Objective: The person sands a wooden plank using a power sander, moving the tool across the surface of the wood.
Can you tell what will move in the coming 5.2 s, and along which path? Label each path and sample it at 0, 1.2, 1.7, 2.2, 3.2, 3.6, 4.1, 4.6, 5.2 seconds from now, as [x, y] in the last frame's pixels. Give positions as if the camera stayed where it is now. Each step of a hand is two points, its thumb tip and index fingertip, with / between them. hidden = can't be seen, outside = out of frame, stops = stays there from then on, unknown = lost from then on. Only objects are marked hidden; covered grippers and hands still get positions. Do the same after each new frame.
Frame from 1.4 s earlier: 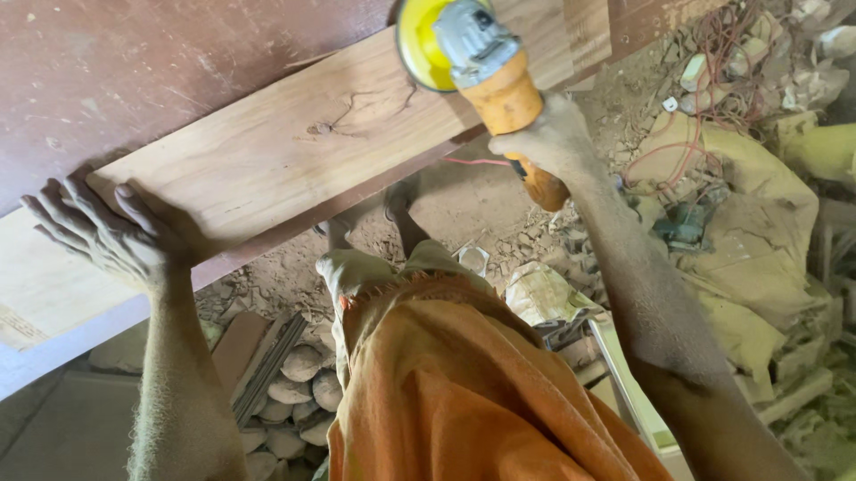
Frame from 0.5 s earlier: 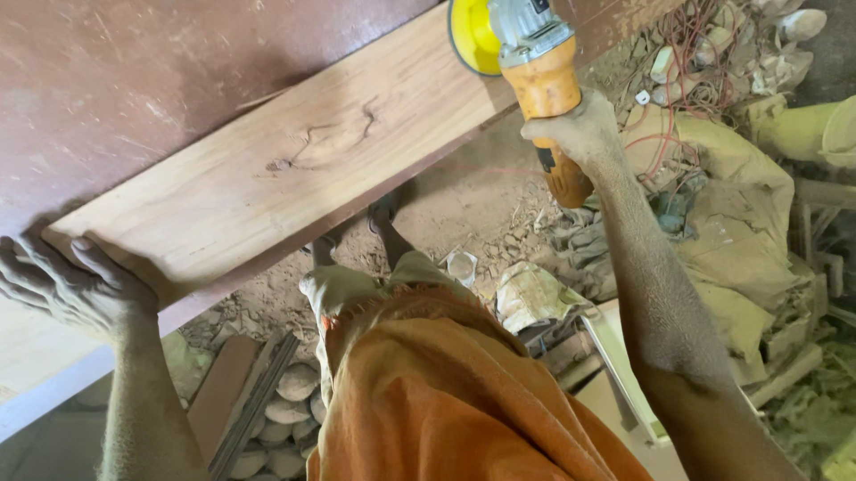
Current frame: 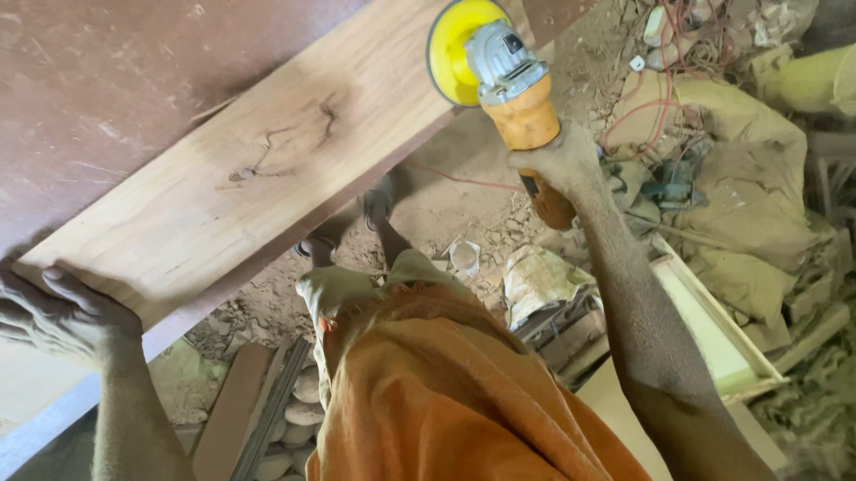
orange power sander with yellow disc: [515, 100] [374, 207] [494, 69] [417, 112] [442, 137] [523, 93] [405, 177] [339, 214] [473, 138]
long light wooden plank: [241, 194] [251, 202] [203, 220] [194, 248] [138, 282] [164, 276] [172, 286] [171, 265] [192, 256]
left hand: [58, 273]/[12, 266] [55, 273]/[10, 264] [65, 281]/[16, 274] [64, 283]/[12, 268] [73, 285]/[37, 268] [96, 272]/[32, 255] [101, 297]/[15, 283] [75, 304]/[2, 302] [75, 310]/[4, 307]
right hand: [515, 161]/[532, 140] [406, 260]/[420, 204] [490, 137]/[504, 112] [432, 176]/[441, 148] [453, 195]/[462, 168] [508, 153]/[518, 121] [414, 230]/[419, 201] [371, 264]/[374, 222] [478, 197]/[487, 172]

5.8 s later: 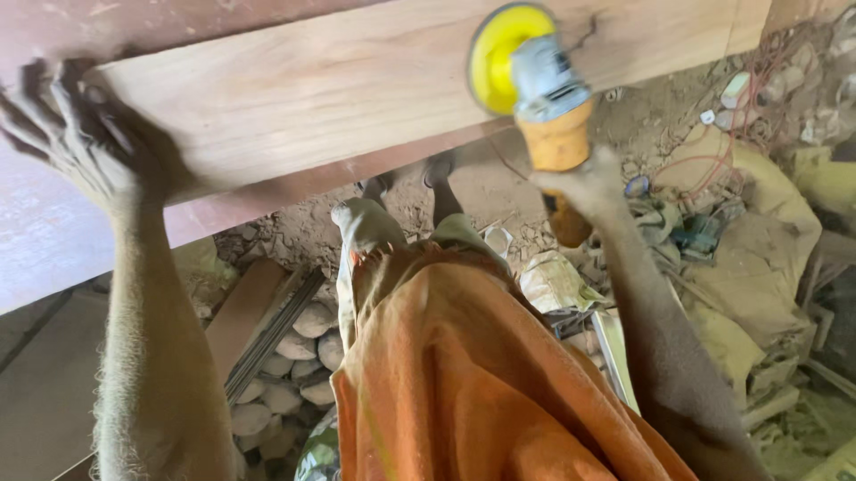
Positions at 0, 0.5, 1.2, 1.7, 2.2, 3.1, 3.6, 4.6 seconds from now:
orange power sander with yellow disc: [552, 118] [393, 159] [483, 166] [627, 134] [681, 228] [738, 232] [762, 245] [764, 214]
long light wooden plank: [408, 77] [368, 82] [418, 76] [445, 113] [445, 113] [404, 143] [533, 67] outside
left hand: [91, 93]/[76, 66] [77, 83]/[74, 47] [68, 82]/[81, 41] [84, 74]/[31, 29] [392, 72]/[319, 32] [405, 84]/[373, 34] [433, 146]/[416, 65] [348, 15]/outside
right hand: [537, 177]/[549, 149] [404, 213]/[410, 177] [477, 216]/[502, 182] [595, 183]/[610, 168] [643, 256]/[653, 243] [694, 260]/[709, 244] [705, 258]/[720, 250] [711, 234]/[723, 225]

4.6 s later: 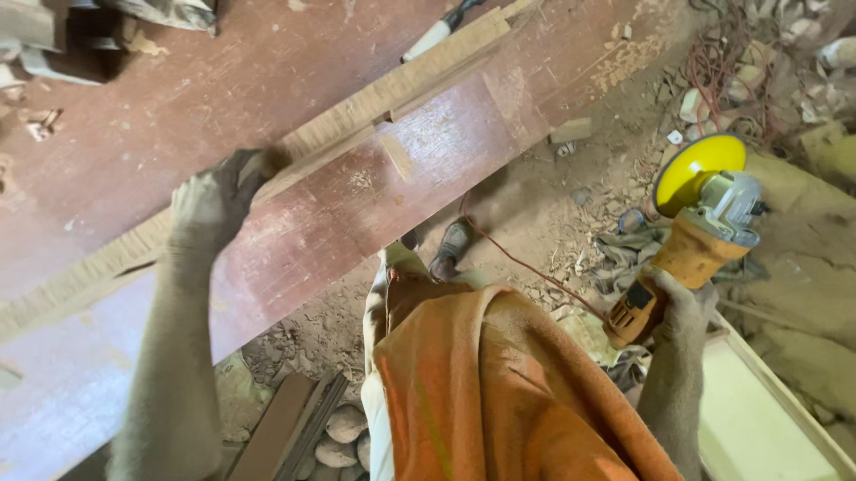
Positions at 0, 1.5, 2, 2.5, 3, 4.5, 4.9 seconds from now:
orange power sander with yellow disc: [695, 240] [570, 141] [521, 119] [401, 179] [300, 224] [501, 153] [547, 123]
long light wooden plank: [274, 174] [270, 193] [119, 309] outside outside [302, 162] [296, 160]
left hand: [278, 179]/[267, 162] [86, 320]/[19, 306] [161, 256]/[146, 248] [167, 253]/[148, 252] [165, 252]/[144, 251] [182, 254]/[175, 251] [188, 254]/[169, 244]
right hand: [656, 271]/[667, 258] [561, 194]/[567, 168] [521, 177]/[527, 151] [417, 237]/[415, 202] [335, 280]/[340, 236] [507, 212]/[515, 183] [544, 182]/[553, 149]

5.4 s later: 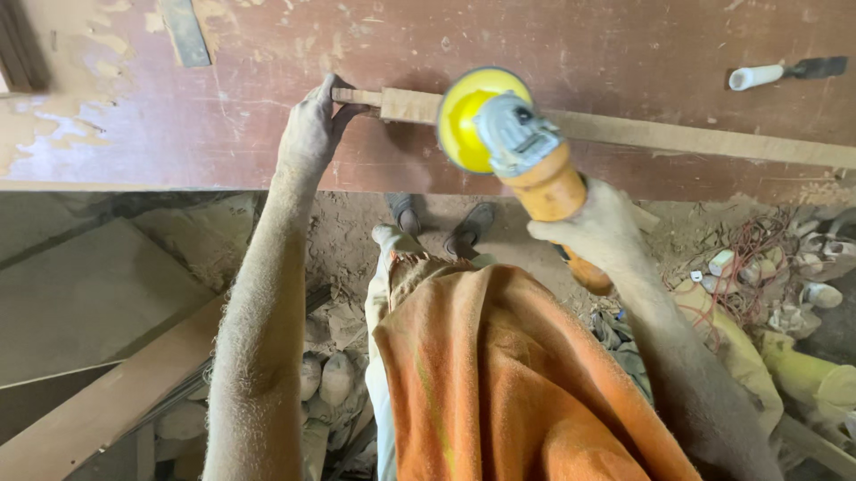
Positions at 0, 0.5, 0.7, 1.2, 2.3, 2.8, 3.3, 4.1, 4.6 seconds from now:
orange power sander with yellow disc: [532, 168] [474, 169] [488, 171] [548, 189] [713, 235] [676, 198] [572, 182] [552, 168] [467, 152]
long light wooden plank: [609, 130] [608, 126] [608, 127] [622, 132] [630, 150] [618, 135] [626, 135] [610, 120] [617, 116]
left hand: [361, 105]/[345, 94] [355, 106]/[344, 93] [356, 107]/[349, 96] [357, 111]/[351, 101] [344, 122]/[340, 108] [357, 113]/[347, 103] [360, 109]/[351, 100] stops
right hand: [533, 229]/[547, 195] [489, 231]/[512, 195] [501, 238]/[527, 204] [549, 254]/[573, 227] [682, 280]/[698, 266] [642, 249]/[656, 225] [555, 241]/[570, 215] [547, 232]/[564, 196] [485, 220]/[508, 186]

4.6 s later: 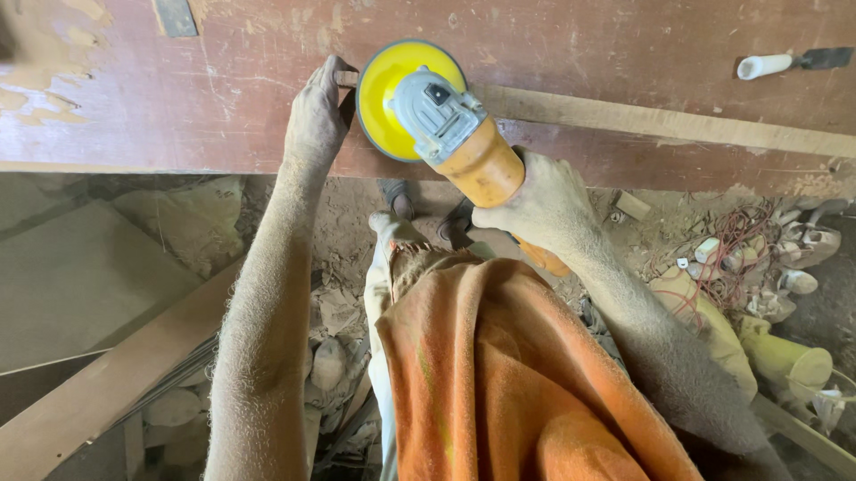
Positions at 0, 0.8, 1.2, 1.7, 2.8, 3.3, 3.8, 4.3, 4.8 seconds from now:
orange power sander with yellow disc: [463, 147] [537, 176] [611, 206] [692, 221] [564, 165] [456, 150] [589, 169] [480, 148] [498, 161]
long light wooden plank: [615, 116] [622, 121] [639, 131] [630, 138] [623, 123] [619, 116] stops
right hand: [479, 219]/[504, 184] [538, 242]/[565, 212] [598, 264]/[616, 239] [664, 270]/[683, 248] [552, 226]/[569, 207] [469, 224]/[494, 188] [575, 230]/[589, 199] [490, 219]/[516, 181] [505, 228]/[534, 190]

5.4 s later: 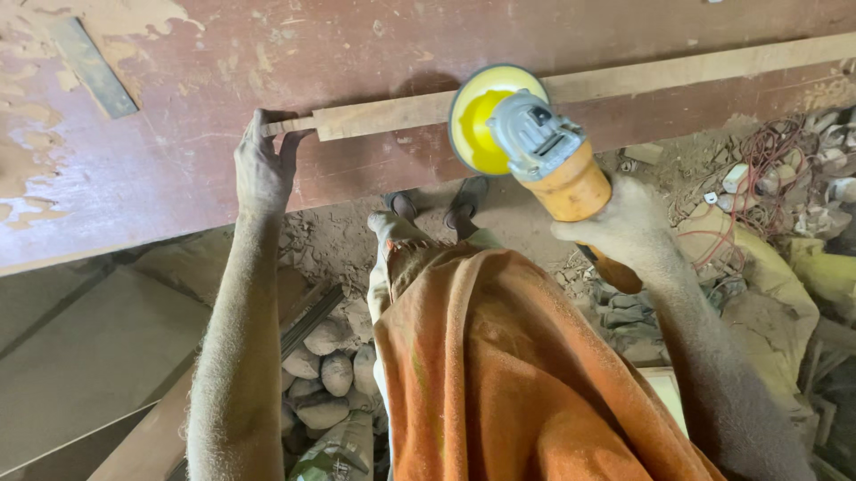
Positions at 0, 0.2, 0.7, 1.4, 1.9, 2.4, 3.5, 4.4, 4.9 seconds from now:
orange power sander with yellow disc: [555, 164] [587, 164] [678, 148] [450, 152] [447, 159] [566, 158] [708, 135] [565, 127] [602, 126]
long light wooden plank: [582, 87] [583, 86] [585, 88] [561, 84] [559, 82] [577, 84] [579, 86] [574, 84] [551, 82]
left hand: [301, 126]/[287, 117] [301, 127]/[287, 118] [301, 126]/[290, 119] [305, 118]/[284, 112] [305, 119]/[282, 109] [301, 126]/[288, 118] [287, 138]/[280, 128] [292, 148]/[286, 135] [385, 143]/[363, 79]
right hand: [556, 232]/[576, 203] [584, 229]/[602, 204] [653, 209]/[667, 182] [477, 212]/[492, 175] [477, 223]/[500, 179] [565, 225]/[587, 194] [673, 193]/[689, 171] [560, 191]/[576, 173] [599, 197]/[619, 172]

